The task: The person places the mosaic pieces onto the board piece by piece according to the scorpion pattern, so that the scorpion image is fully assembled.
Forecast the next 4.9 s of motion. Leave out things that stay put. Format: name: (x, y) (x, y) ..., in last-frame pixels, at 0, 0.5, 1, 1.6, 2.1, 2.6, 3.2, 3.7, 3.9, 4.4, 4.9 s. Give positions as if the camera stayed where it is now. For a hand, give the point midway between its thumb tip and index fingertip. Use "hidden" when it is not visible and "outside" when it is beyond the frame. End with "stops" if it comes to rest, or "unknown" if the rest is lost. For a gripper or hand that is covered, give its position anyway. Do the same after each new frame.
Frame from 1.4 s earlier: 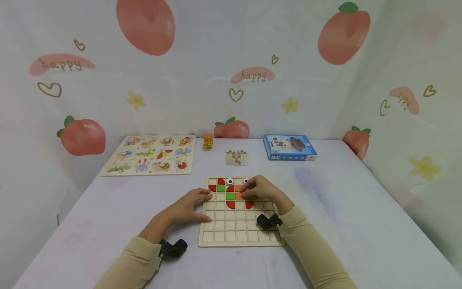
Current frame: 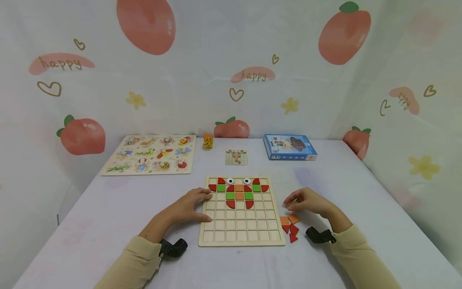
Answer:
orange square tile: (294, 218) (294, 218) (295, 218) (285, 211) (265, 206) (245, 202) (240, 204) stops
right hand: (285, 208) (292, 219) (294, 219) (283, 210) (263, 205) (242, 201) (238, 204) (238, 205) (238, 204) (247, 200) (267, 204)

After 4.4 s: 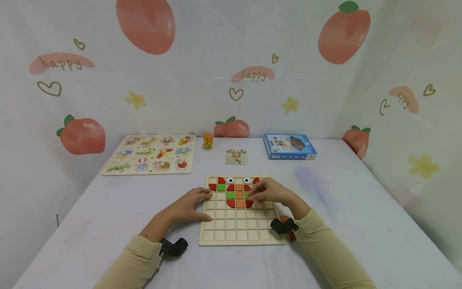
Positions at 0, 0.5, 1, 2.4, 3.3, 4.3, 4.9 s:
orange square tile: (284, 218) (284, 218) (284, 219) (284, 213) (263, 207) (241, 213) (241, 213)
right hand: (247, 199) (267, 203) (280, 217) (282, 214) (261, 206) (239, 213) (239, 213)

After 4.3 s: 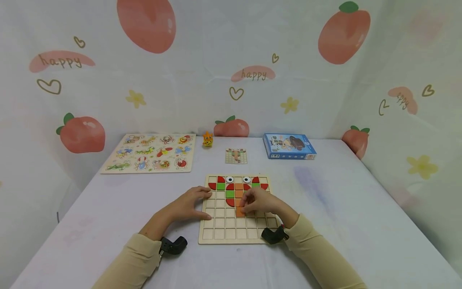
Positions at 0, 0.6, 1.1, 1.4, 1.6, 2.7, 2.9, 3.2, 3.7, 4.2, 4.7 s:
red quarter-circle tile: (293, 227) (293, 227) (293, 227) (293, 227) (293, 227) (293, 227) (293, 227) (294, 227) (295, 227) (290, 215) (278, 214)
right hand: (239, 212) (239, 212) (242, 212) (249, 211) (254, 212) (288, 228) (290, 229) (291, 230) (293, 230) (286, 220) (274, 218)

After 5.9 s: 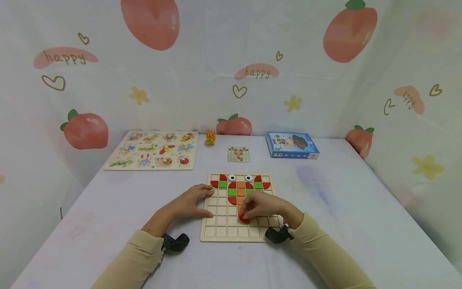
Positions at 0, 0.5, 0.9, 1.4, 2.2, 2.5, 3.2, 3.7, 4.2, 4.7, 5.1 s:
red triangle tile: (287, 223) (287, 223) (287, 223) (287, 223) (287, 219) (286, 220) (287, 219) (273, 216) (255, 222) stops
right hand: (240, 219) (240, 219) (242, 220) (253, 215) (283, 221) (284, 222) (286, 221) (270, 216) (252, 220) stops

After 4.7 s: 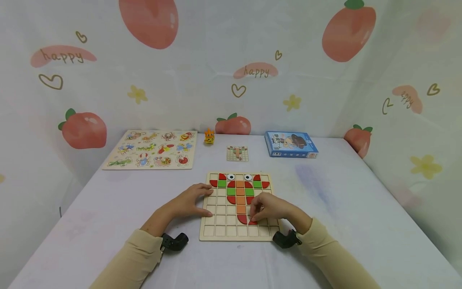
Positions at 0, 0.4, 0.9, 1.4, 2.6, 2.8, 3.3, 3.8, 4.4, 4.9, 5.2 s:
red triangle tile: (292, 235) (292, 235) (292, 235) (292, 235) (291, 235) (291, 234) (291, 230) (292, 230) (292, 226) (277, 226) (263, 226)
right hand: (249, 222) (249, 222) (251, 221) (273, 221) (289, 235) (287, 236) (286, 235) (289, 234) (288, 232) (272, 226) (261, 227)

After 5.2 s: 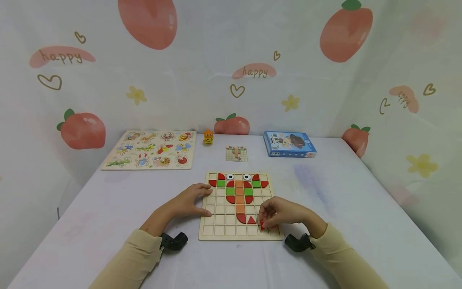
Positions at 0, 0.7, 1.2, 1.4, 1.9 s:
red triangle tile: (262, 226) (252, 230) stops
right hand: (260, 227) (250, 229) (251, 232) (251, 231) (250, 224)

